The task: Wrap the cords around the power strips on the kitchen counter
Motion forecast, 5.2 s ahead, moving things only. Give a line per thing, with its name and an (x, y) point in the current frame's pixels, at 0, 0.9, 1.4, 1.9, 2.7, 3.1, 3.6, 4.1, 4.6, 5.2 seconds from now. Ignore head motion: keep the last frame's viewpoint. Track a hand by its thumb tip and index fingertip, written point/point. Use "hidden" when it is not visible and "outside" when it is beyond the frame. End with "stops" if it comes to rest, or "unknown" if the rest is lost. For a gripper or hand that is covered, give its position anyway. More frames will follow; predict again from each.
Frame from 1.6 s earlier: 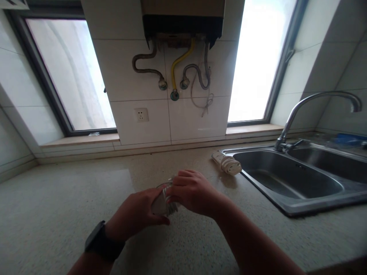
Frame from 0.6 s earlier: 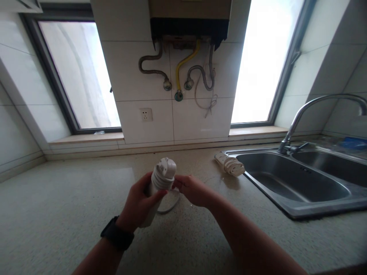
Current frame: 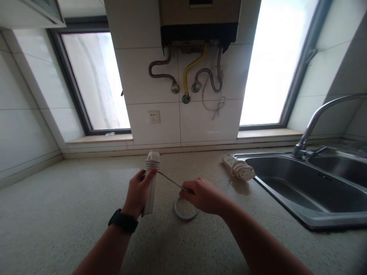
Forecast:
white power strip with blue sockets and cord: (151, 180) (174, 201) (185, 215) (175, 188) (156, 173) (161, 179) (180, 202) (186, 210) (184, 209) (184, 212)
left hand: (157, 172)/(156, 173) (181, 212)/(176, 191) (187, 238)/(183, 210) (181, 201)/(174, 175) (163, 176)/(155, 171) (166, 185)/(157, 176) (185, 221)/(181, 190) (188, 237)/(187, 186) (184, 236)/(183, 183) (185, 241)/(187, 192)
right hand: (182, 194)/(189, 198) (180, 196)/(181, 194) (184, 189)/(183, 189) (184, 189)/(181, 190) (183, 199)/(184, 201) (183, 193)/(184, 193) (182, 190)/(180, 188) (184, 187)/(183, 187) (182, 201)/(179, 199) (183, 202)/(183, 202)

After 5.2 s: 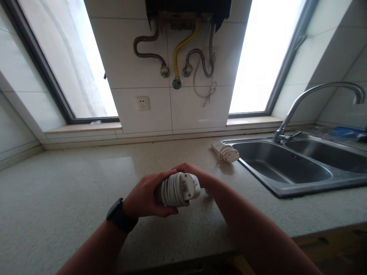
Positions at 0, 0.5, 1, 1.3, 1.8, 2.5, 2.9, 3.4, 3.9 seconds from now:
white power strip with blue sockets and cord: (174, 190) (159, 168) (157, 172) (156, 171) (156, 166) (156, 163) (155, 161) (146, 168) (158, 192)
left hand: (175, 213)/(177, 172) (164, 170)/(159, 161) (165, 168)/(163, 167) (164, 167)/(161, 166) (163, 168)/(148, 154) (161, 168)/(150, 155) (158, 165)/(152, 158) (137, 154)/(158, 158) (147, 175)/(177, 187)
right hand: (173, 182)/(174, 183) (173, 172)/(173, 172) (173, 176)/(172, 170) (171, 176)/(171, 172) (172, 177)/(168, 174) (183, 197)/(167, 189) (183, 184)/(175, 185) (193, 161)/(186, 160) (191, 161)/(186, 162)

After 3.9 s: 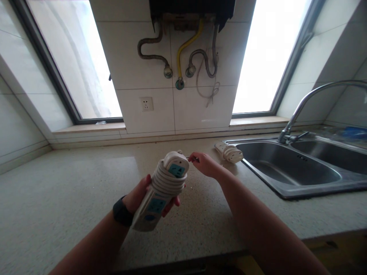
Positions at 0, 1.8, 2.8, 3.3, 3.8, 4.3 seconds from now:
white power strip with blue sockets and cord: (162, 191) (167, 166) (167, 166) (167, 163) stops
left hand: (151, 174)/(180, 187) (169, 178)/(168, 157) (174, 173)/(168, 157) (172, 173)/(166, 155) (171, 175)/(168, 161) (169, 173)/(168, 159)
right hand: (194, 161)/(189, 162) (165, 178)/(167, 173) (172, 162)/(175, 154) (170, 163)/(173, 149) (170, 163)/(168, 156) (170, 165)/(169, 155)

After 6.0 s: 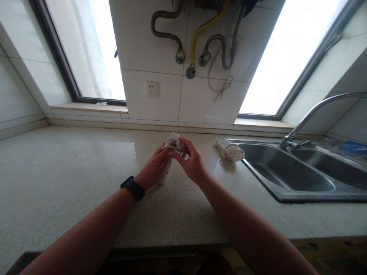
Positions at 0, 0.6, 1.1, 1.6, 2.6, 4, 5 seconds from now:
white power strip with blue sockets and cord: (169, 156) (170, 159) (169, 159) (170, 158) (168, 163) (172, 165) (174, 161)
left hand: (171, 156)/(176, 144) (172, 158)/(176, 143) (171, 157)/(174, 142) (172, 160)/(172, 140) (175, 167)/(171, 140) (176, 165)/(175, 153) (175, 160)/(173, 152)
right hand: (176, 152)/(179, 139) (178, 153)/(179, 138) (177, 154)/(177, 142) (179, 151)/(175, 140) (178, 152)/(175, 142) (176, 154)/(180, 136) (180, 149)/(188, 136)

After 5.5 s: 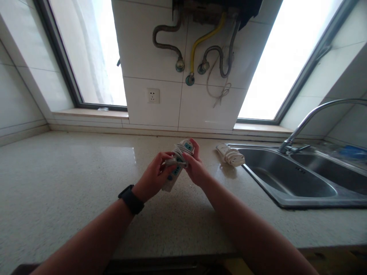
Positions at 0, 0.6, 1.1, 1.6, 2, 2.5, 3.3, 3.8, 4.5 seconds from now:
white power strip with blue sockets and cord: (176, 166) (176, 166) (176, 166) (178, 171) (181, 175) (184, 174) (174, 178) (176, 168) (176, 168)
left hand: (174, 167)/(172, 161) (164, 156)/(161, 155) (165, 157)/(163, 155) (169, 166)/(167, 159) (170, 168)/(169, 161) (165, 164)/(170, 160) (167, 166)/(164, 163) (169, 163)/(170, 159) (167, 161)/(165, 164)
right hand: (184, 154)/(190, 140) (180, 161)/(193, 139) (182, 160)/(191, 139) (184, 166)/(189, 140) (186, 170)/(186, 141) (188, 161)/(188, 144) (179, 159)/(178, 149) (181, 153)/(188, 145) (182, 154)/(188, 145)

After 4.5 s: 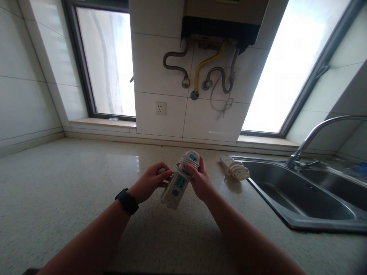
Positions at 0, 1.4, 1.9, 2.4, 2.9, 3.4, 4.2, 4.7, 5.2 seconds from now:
white power strip with blue sockets and cord: (181, 180) (178, 176) (180, 176) (186, 170) (180, 186) (176, 173) (175, 166) stops
left hand: (172, 172)/(169, 175) (168, 167)/(167, 169) (174, 170)/(171, 172) (183, 190)/(184, 175) (173, 196)/(186, 172) (178, 185)/(174, 159) (173, 178)/(172, 158) (172, 171)/(168, 161) (171, 168)/(173, 167)
right hand: (187, 166)/(192, 156) (190, 160)/(188, 159) (187, 162)/(193, 162) (185, 171)/(188, 159) (189, 196)/(181, 172) (181, 176)/(180, 173) (181, 175)/(175, 169) (177, 176)/(173, 171) (175, 181)/(176, 172)

